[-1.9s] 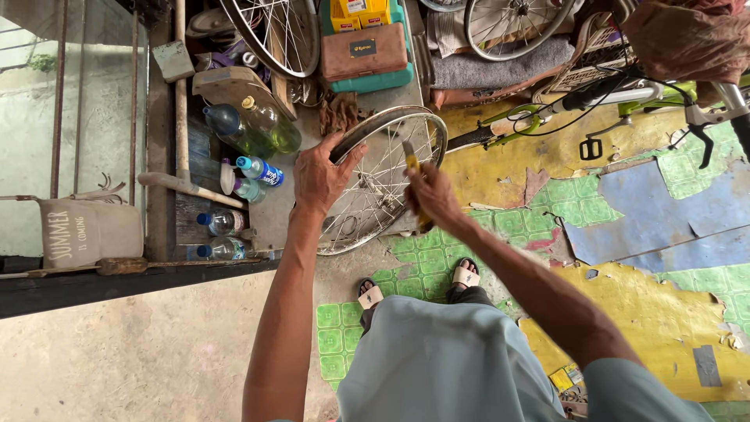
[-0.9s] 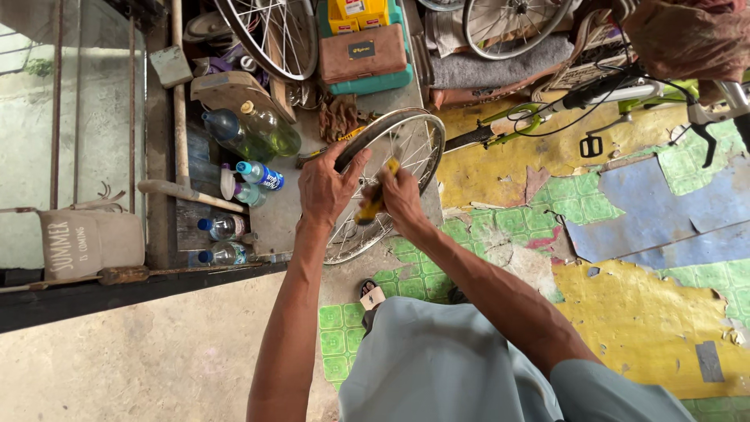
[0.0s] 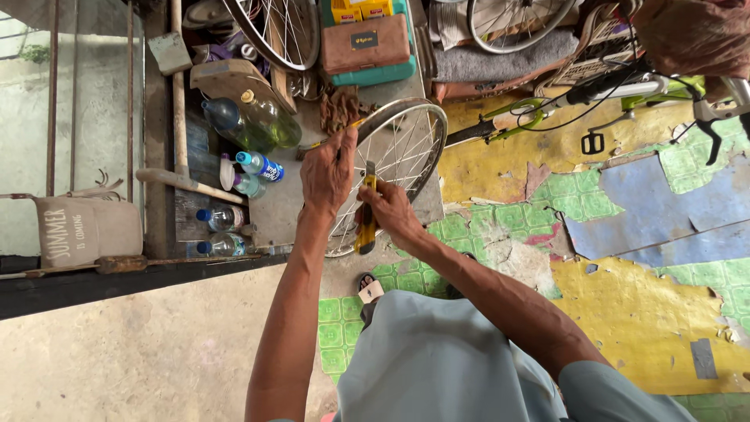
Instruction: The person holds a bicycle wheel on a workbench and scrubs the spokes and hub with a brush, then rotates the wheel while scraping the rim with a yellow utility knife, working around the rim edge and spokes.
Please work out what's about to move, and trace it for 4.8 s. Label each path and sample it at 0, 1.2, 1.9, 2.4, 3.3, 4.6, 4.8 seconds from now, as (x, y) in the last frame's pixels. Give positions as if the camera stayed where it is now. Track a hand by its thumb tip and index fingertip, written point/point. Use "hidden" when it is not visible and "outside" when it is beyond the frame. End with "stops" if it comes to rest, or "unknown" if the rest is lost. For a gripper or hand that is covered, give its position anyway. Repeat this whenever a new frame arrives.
bare spoked bicycle wheel: (374, 178) (384, 184) (369, 187) (383, 190) (375, 165) (370, 166) (368, 165)
yellow utility knife: (368, 209) (457, 150) (379, 238) (404, 218) (425, 134) (406, 154) (402, 174)
left hand: (351, 131)/(351, 133) (378, 155)/(371, 150) (347, 145)/(344, 148) (374, 164)/(376, 166) (399, 116)/(388, 126) (387, 112)/(363, 107) (386, 114)/(371, 111)
right hand: (366, 190)/(362, 203) (438, 159)/(460, 165) (358, 235)/(358, 239) (382, 206)/(378, 225) (423, 132)/(429, 135) (400, 161)/(406, 161) (396, 173)/(400, 177)

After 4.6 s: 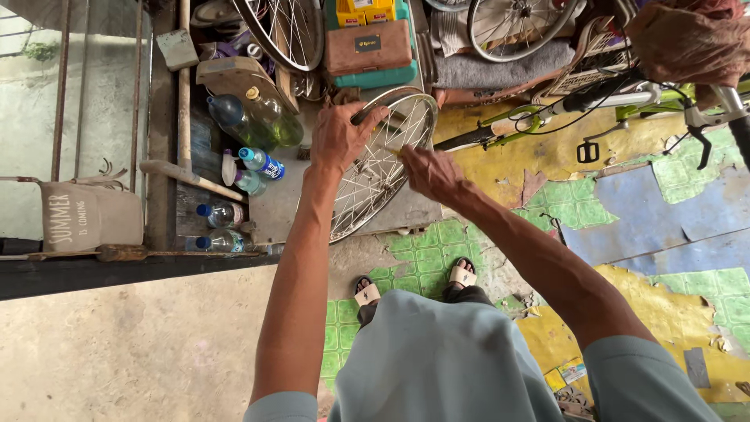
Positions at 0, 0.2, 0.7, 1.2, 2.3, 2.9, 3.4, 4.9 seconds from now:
bare spoked bicycle wheel: (371, 166) (369, 165) (371, 166) (369, 166) (367, 167) (388, 171) (385, 169) (377, 177)
yellow utility knife: (407, 157) (402, 176) (415, 132) (409, 164) (405, 168) (420, 118) (418, 161) (397, 193)
left hand: (389, 113)/(365, 108) (388, 115)/(373, 112) (396, 119)/(379, 122) (387, 124)/(369, 115) (384, 123)/(366, 117) (402, 104)/(386, 118) (399, 101)/(383, 115) (381, 120)/(371, 133)
right hand: (400, 164)/(406, 164) (396, 175)/(400, 179) (411, 138)/(414, 144) (403, 163)/(402, 152) (401, 174)/(407, 176) (425, 129)/(428, 126) (414, 159)/(421, 170) (391, 174)/(387, 187)

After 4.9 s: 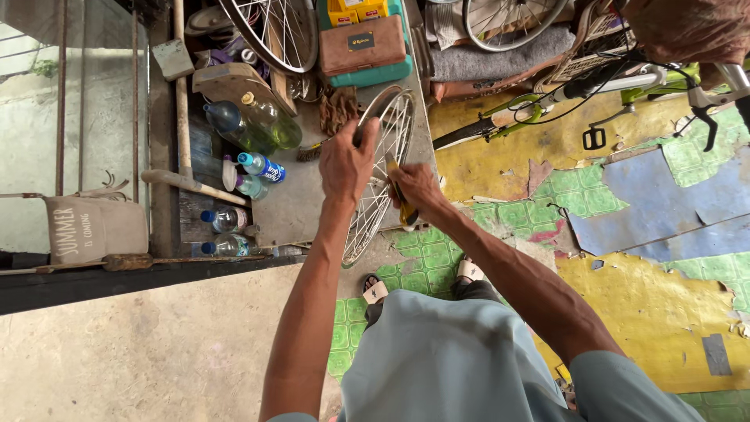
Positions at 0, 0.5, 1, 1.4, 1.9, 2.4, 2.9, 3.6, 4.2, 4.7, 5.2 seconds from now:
bare spoked bicycle wheel: (375, 176) (375, 177) (375, 178) (377, 177) (380, 177) (366, 178) (350, 180) stops
yellow utility knife: (398, 191) (407, 210) (396, 180) (389, 175) (395, 184) (397, 184) (378, 209) (356, 192) (354, 212) (356, 203) (361, 205)
left hand: (376, 119)/(368, 132) (382, 126)/(369, 133) (381, 128)/(365, 139) (384, 129)/(373, 142) (387, 131)/(374, 142) (370, 156)/(358, 141) (332, 159)/(324, 146) (331, 157)/(326, 146) (336, 153)/(330, 144) (328, 153)/(324, 147) (334, 154)/(328, 145)
right hand: (391, 172)/(388, 185) (401, 189)/(394, 200) (391, 154)/(385, 170) (391, 149)/(384, 164) (394, 163)/(388, 175) (389, 162)/(386, 181) (373, 197)/(371, 213) (355, 175)/(351, 198) (356, 192)/(349, 205) (355, 185)/(353, 198) (359, 182)/(357, 196)

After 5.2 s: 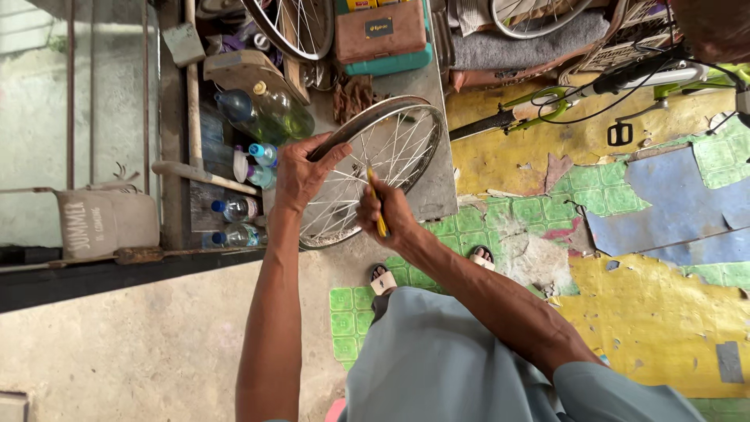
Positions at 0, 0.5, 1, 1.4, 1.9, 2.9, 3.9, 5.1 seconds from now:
yellow utility knife: (375, 198) (372, 196) (371, 186) (356, 180) (369, 201) (394, 214) (404, 204) (408, 210)
left hand: (349, 148)/(343, 137) (345, 147)/(339, 136) (350, 146)/(345, 137) (357, 141)/(355, 139) (352, 137)/(348, 134) (346, 178)/(343, 170) (366, 171)/(356, 161) (367, 130)/(355, 145)
right hand: (373, 174)/(370, 189) (371, 167)/(366, 183) (371, 162)/(366, 178) (367, 158)/(356, 173) (370, 174)/(362, 189) (395, 212)/(399, 218) (393, 189)/(394, 206) (401, 196)/(405, 205)

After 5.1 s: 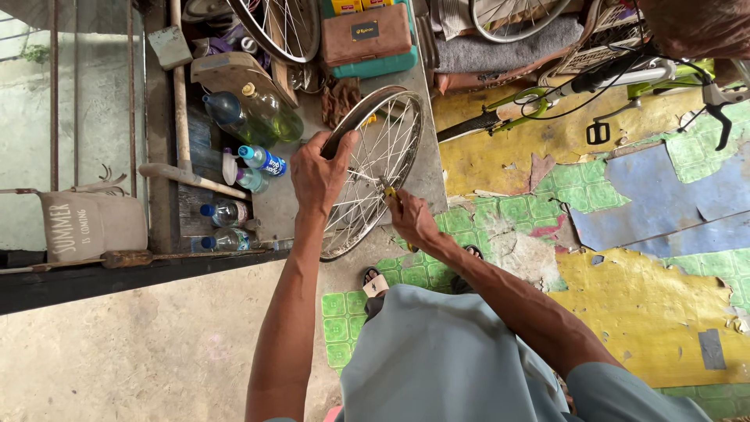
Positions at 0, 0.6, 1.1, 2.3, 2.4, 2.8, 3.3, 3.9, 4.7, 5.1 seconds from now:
bare spoked bicycle wheel: (367, 173) (370, 175) (371, 174) (381, 149) (381, 146) (386, 147) (387, 145) (390, 148) (383, 158) (387, 167)
yellow utility knife: (397, 212) (386, 203) (382, 207) (399, 181) (400, 179) (403, 178) (402, 176) (398, 174) (404, 173) (410, 172)
left hand: (355, 132)/(343, 147) (343, 128)/(341, 152) (343, 133)/(342, 134) (365, 108)/(360, 116) (366, 107)/(362, 113) (374, 104)/(368, 113) (391, 105)/(373, 117) (393, 102)/(372, 115) (376, 122)/(396, 96) (382, 100)/(380, 118)
right hand: (390, 199)/(394, 208) (381, 192)/(381, 203) (372, 188)/(371, 205) (393, 166)/(393, 190) (395, 164)/(391, 185) (399, 158)/(393, 174) (395, 164)/(395, 180) (393, 162)/(391, 175) (395, 182)/(395, 174) (404, 170)/(408, 174)

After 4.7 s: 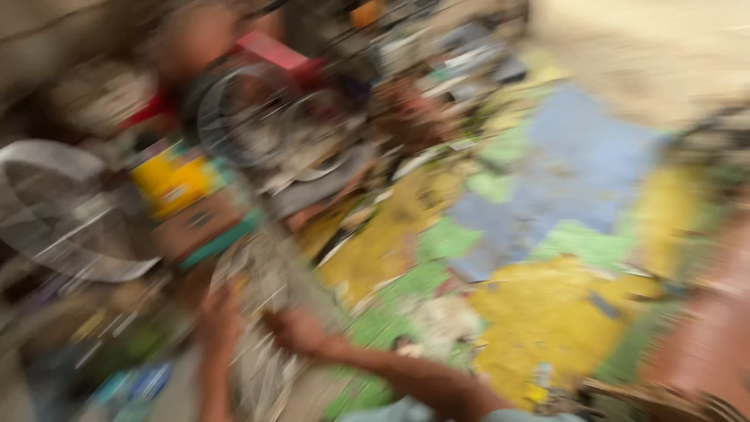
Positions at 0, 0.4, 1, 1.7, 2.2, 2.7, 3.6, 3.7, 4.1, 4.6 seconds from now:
bare spoked bicycle wheel: (252, 322) (254, 330) (247, 334) stops
yellow utility knife: (279, 322) (278, 321) (277, 330) (283, 337) (276, 341) (287, 343) (272, 368) (276, 350) (254, 320) (257, 321)
left hand: (232, 296)/(239, 268) (222, 281)/(231, 293) (209, 290)/(221, 303) (213, 299)/(221, 310) (215, 312)/(223, 315) (215, 322)/(221, 335) (215, 316)/(225, 328) (215, 316)/(225, 328) (219, 309)/(227, 320) (224, 312)/(228, 321)
right hand: (275, 336)/(273, 328) (271, 323)/(278, 324) (276, 330)/(281, 337) (273, 341)/(278, 342) (270, 345)/(281, 345) (281, 343)/(289, 344) (260, 362)/(268, 374) (266, 353)/(274, 358) (267, 317)/(254, 316) (267, 321)/(258, 323)

